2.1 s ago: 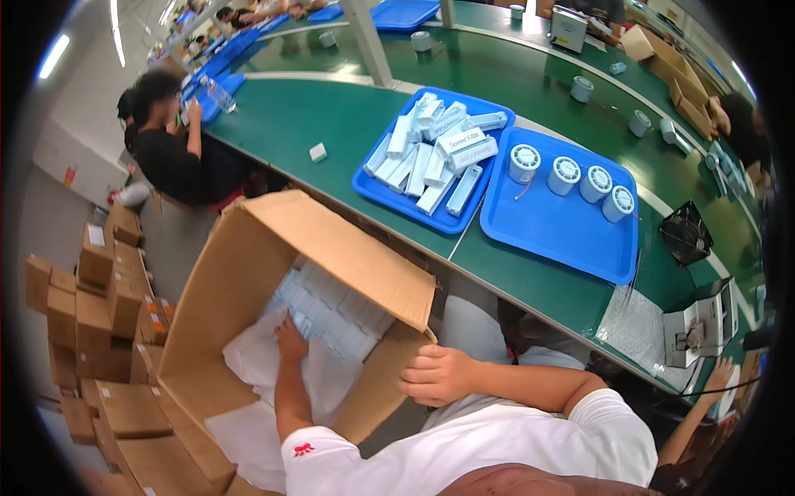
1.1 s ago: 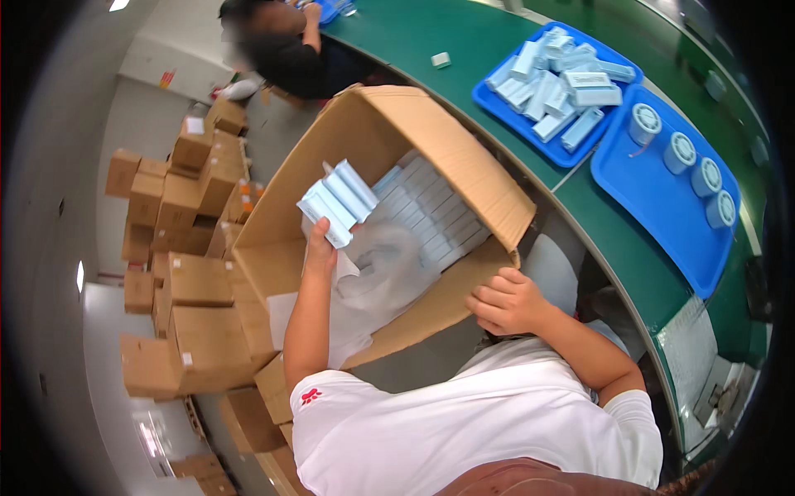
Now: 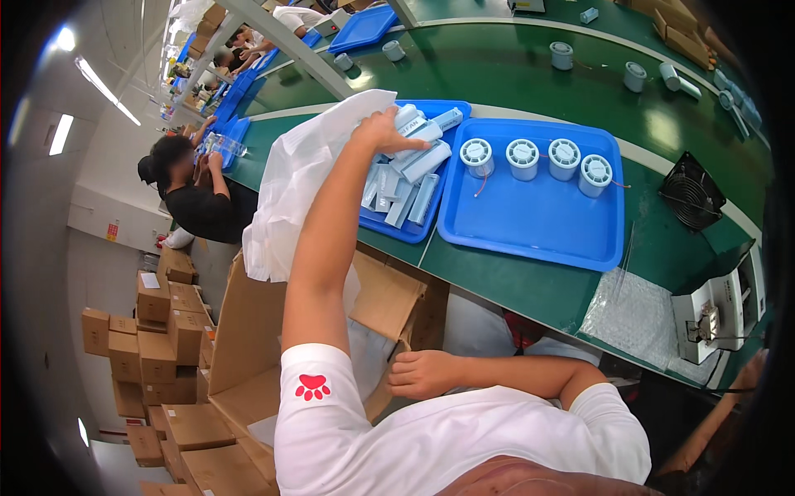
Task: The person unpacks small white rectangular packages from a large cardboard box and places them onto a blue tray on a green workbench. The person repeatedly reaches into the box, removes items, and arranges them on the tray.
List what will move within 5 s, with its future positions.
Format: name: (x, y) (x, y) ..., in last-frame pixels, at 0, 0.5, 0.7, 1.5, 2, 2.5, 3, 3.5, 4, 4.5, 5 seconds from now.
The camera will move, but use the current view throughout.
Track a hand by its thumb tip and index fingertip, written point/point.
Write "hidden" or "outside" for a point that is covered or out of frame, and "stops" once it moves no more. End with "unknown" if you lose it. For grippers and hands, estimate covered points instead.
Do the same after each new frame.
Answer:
white foam packing sheet: (301, 180) (298, 183) (300, 192) (260, 299) (306, 358) (329, 374) (332, 382) stops
white foam packing sheet: (307, 407) (307, 407) (307, 407) (307, 407) (307, 407) (307, 407) (307, 407) (357, 414) (335, 412) stops
bunch of light blue fan handle shells: hidden hidden hidden hidden hidden (299, 340) (299, 340) (299, 340) (298, 343) (300, 359) (274, 304)
left hand: (426, 151)/(390, 109) (396, 108)/(372, 103) (383, 112)/(367, 101) (246, 297)/(242, 287) (325, 317)/(322, 314) (335, 328)/(332, 331) (370, 317)/(354, 311) (422, 333)/(415, 323) (308, 326)/(306, 340) (312, 333)/(310, 345) (281, 321)/(275, 309)
right hand: (404, 392)/(394, 386) (405, 392)/(394, 388) (405, 393)/(394, 387) (413, 385)/(399, 382) (427, 388)/(414, 386) (438, 392)/(426, 391) (436, 391)/(423, 388) (438, 391)/(424, 387) (438, 391)/(426, 385) (436, 390)/(424, 387) (411, 388)/(397, 383)

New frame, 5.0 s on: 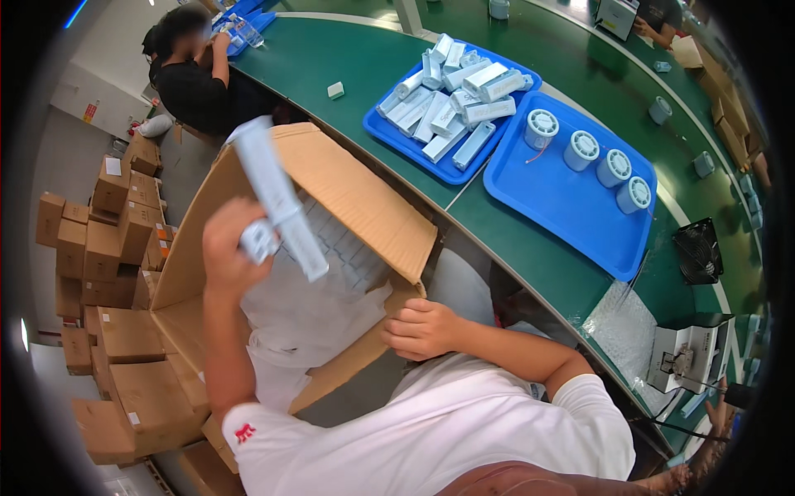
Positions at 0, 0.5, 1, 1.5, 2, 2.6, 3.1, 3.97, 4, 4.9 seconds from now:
large open cardboard box: (296, 273) (298, 273) (300, 274) (299, 271) (294, 273) (291, 281) (281, 294) (288, 297) stops
white foam packing sheet: (298, 310) (298, 310) (298, 310) (298, 310) (298, 310) (318, 315) (329, 215) (310, 249) stops
white foam packing sheet: (288, 360) (288, 360) (288, 360) (288, 360) (288, 360) (334, 358) (388, 255) (355, 284) stops
bunch of light blue fan handle shells: (273, 205) (410, 96) (418, 94) (417, 79) (415, 102) stops
left hand: (274, 229)/(273, 212) (401, 102)/(409, 91) (409, 101)/(426, 81) (433, 53)/(413, 37) (444, 34)/(425, 13) (308, 359)/(291, 333) (370, 212)/(348, 204) (354, 313)/(342, 292) (354, 312)/(341, 291) (291, 305)/(276, 303)
right hand: (398, 342)/(387, 333) (405, 347)/(395, 339) (404, 345)/(393, 337) (404, 345)/(392, 337) (409, 346)/(398, 338) (416, 345)/(405, 341) stops

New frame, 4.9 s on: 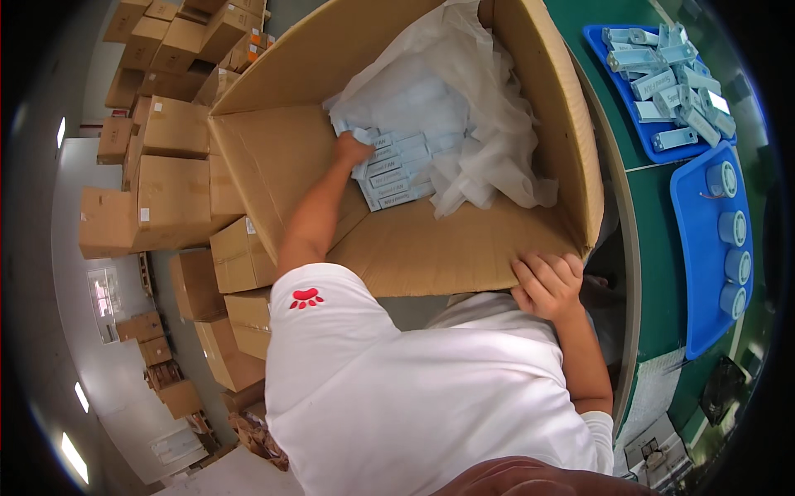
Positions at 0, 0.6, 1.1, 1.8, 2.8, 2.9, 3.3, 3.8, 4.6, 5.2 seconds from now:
large open cardboard box: (412, 143) (438, 116) (448, 129) (446, 118) (447, 120) (448, 119) (440, 122) (444, 127) (424, 126) (406, 139)
bunch of light blue fan handle shells: (360, 140) (323, 139) (322, 22) (696, 51) outside (616, 13) outside (659, 51) stops
left hand: (377, 153)/(360, 143) (337, 135)/(324, 128) (328, 50)/(322, 30) (694, 72)/(691, 45) (615, 1)/outside (614, 12)/outside (644, 13)/outside (664, 67)/(657, 39) (320, 32)/(319, 33) (390, 169)/(386, 131)
right hand: (518, 278)/(518, 261) (506, 261)/(508, 249) (502, 264)/(503, 252) (501, 265)/(504, 249) (507, 267)/(506, 255) (507, 265)/(507, 254) (507, 266)/(507, 255) (508, 267)/(508, 257) (508, 269)/(508, 256) (529, 276)/(523, 260)

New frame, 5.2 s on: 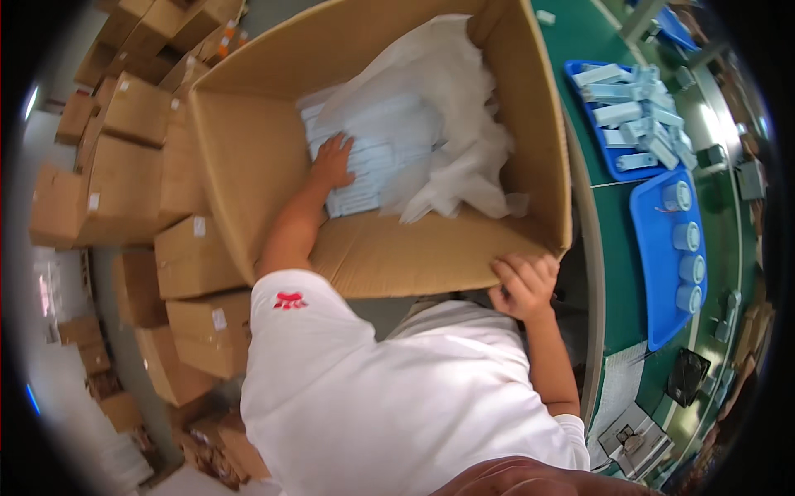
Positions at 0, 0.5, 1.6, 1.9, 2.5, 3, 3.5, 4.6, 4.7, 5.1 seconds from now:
large open cardboard box: (388, 143) (410, 135) (451, 119) (436, 128) (458, 132) (451, 127) (429, 131) (373, 113) (374, 110) (393, 115)
bunch of light blue fan handle shells: (348, 167) (335, 166) (513, 52) (682, 95) (671, 112) stops
bunch of light blue fan handle shells: hidden hidden hidden hidden hidden hidden (411, 215) (358, 195) (358, 193) (333, 197)
left hand: (350, 178)/(350, 139) (351, 192)/(354, 143) (505, 98)/outside (666, 106)/(674, 62) (664, 130)/(655, 71) (683, 93)/(662, 47) (332, 108)/(328, 113) (362, 219)/(367, 190) (362, 217)/(365, 189) (337, 205)/(316, 188)
right hand: (500, 278)/(496, 262) (485, 271)/(487, 261) (470, 250)/(475, 236) (470, 257)/(474, 243) (480, 265)/(481, 247) (482, 261)/(486, 248) (480, 262)/(485, 249) (494, 248)/(493, 236) stops

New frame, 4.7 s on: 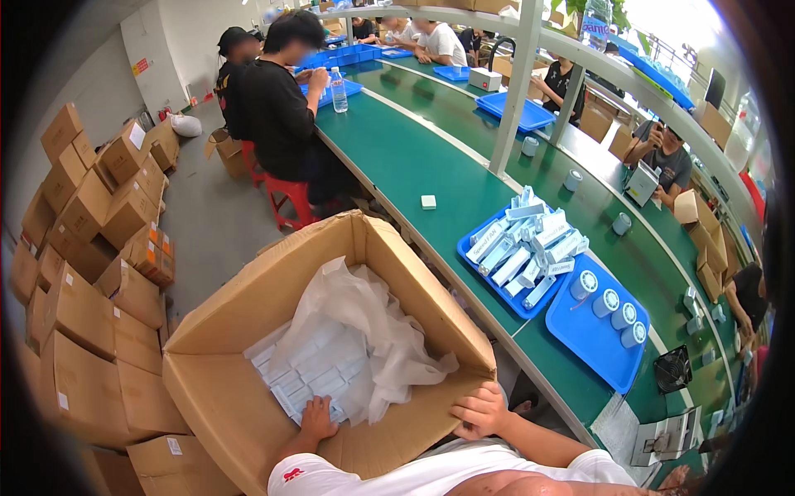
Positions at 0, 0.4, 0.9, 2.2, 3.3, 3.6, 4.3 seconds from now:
large open cardboard box: (325, 351) (324, 360) (304, 359) (290, 349) (280, 333) (276, 333) (321, 378)
bunch of light blue fan handle shells: (323, 404) (302, 412) (289, 413) (285, 397) (608, 282) (605, 342) (592, 333)
left hand: (334, 422)/(327, 398) (307, 417)/(282, 405) (296, 420)/(268, 416) (282, 394)/(274, 388) (573, 292)/(588, 267) (577, 343)/(597, 332) (291, 354)/(273, 335)
right hand: (458, 418)/(453, 412) (455, 417)/(452, 412) (453, 424)/(452, 419) (444, 423)/(447, 418) (438, 425)/(441, 416) (437, 429)/(437, 417) (471, 433)/(466, 425)

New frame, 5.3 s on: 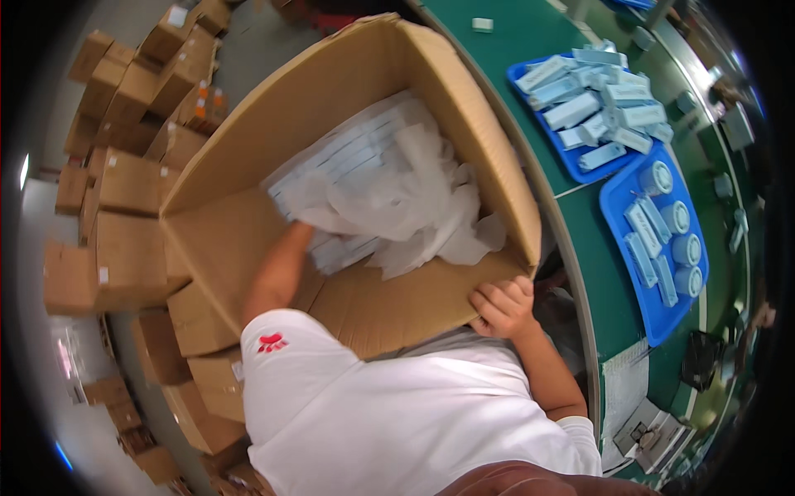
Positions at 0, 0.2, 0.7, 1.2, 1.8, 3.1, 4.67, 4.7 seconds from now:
large open cardboard box: (358, 192) (366, 197) (329, 167) (322, 151) (322, 151) (322, 151) (350, 186) (350, 187)
white foam packing sheet: (397, 198) (391, 204) (372, 194) (405, 184) hidden (375, 160) (423, 220) (420, 214)
white foam packing sheet: (447, 238) (443, 243) hidden hidden hidden hidden (430, 182) (431, 185)
round light blue fan head: (736, 195) (736, 195) (736, 195) (736, 195) (725, 205) (722, 203) (669, 194) (669, 194)
round light blue fan head: (701, 110) (701, 110) (701, 110) (701, 110) (701, 110) (714, 164) (656, 167) (656, 167)
left hand: (340, 176)/(333, 164) (312, 165)/(305, 160) (323, 146)/(324, 143) (460, 204)/(467, 211) (407, 202)/(408, 210) (420, 146)/(418, 149) (434, 170)/(429, 153) (445, 191)/(443, 174)
right hand: (476, 308)/(473, 296) (475, 316)/(476, 308) (452, 295)/(459, 294) (595, 262)/(600, 231) (716, 182)/(726, 179) (705, 183)/(715, 151) (454, 293)/(425, 255) (455, 290)/(427, 254)

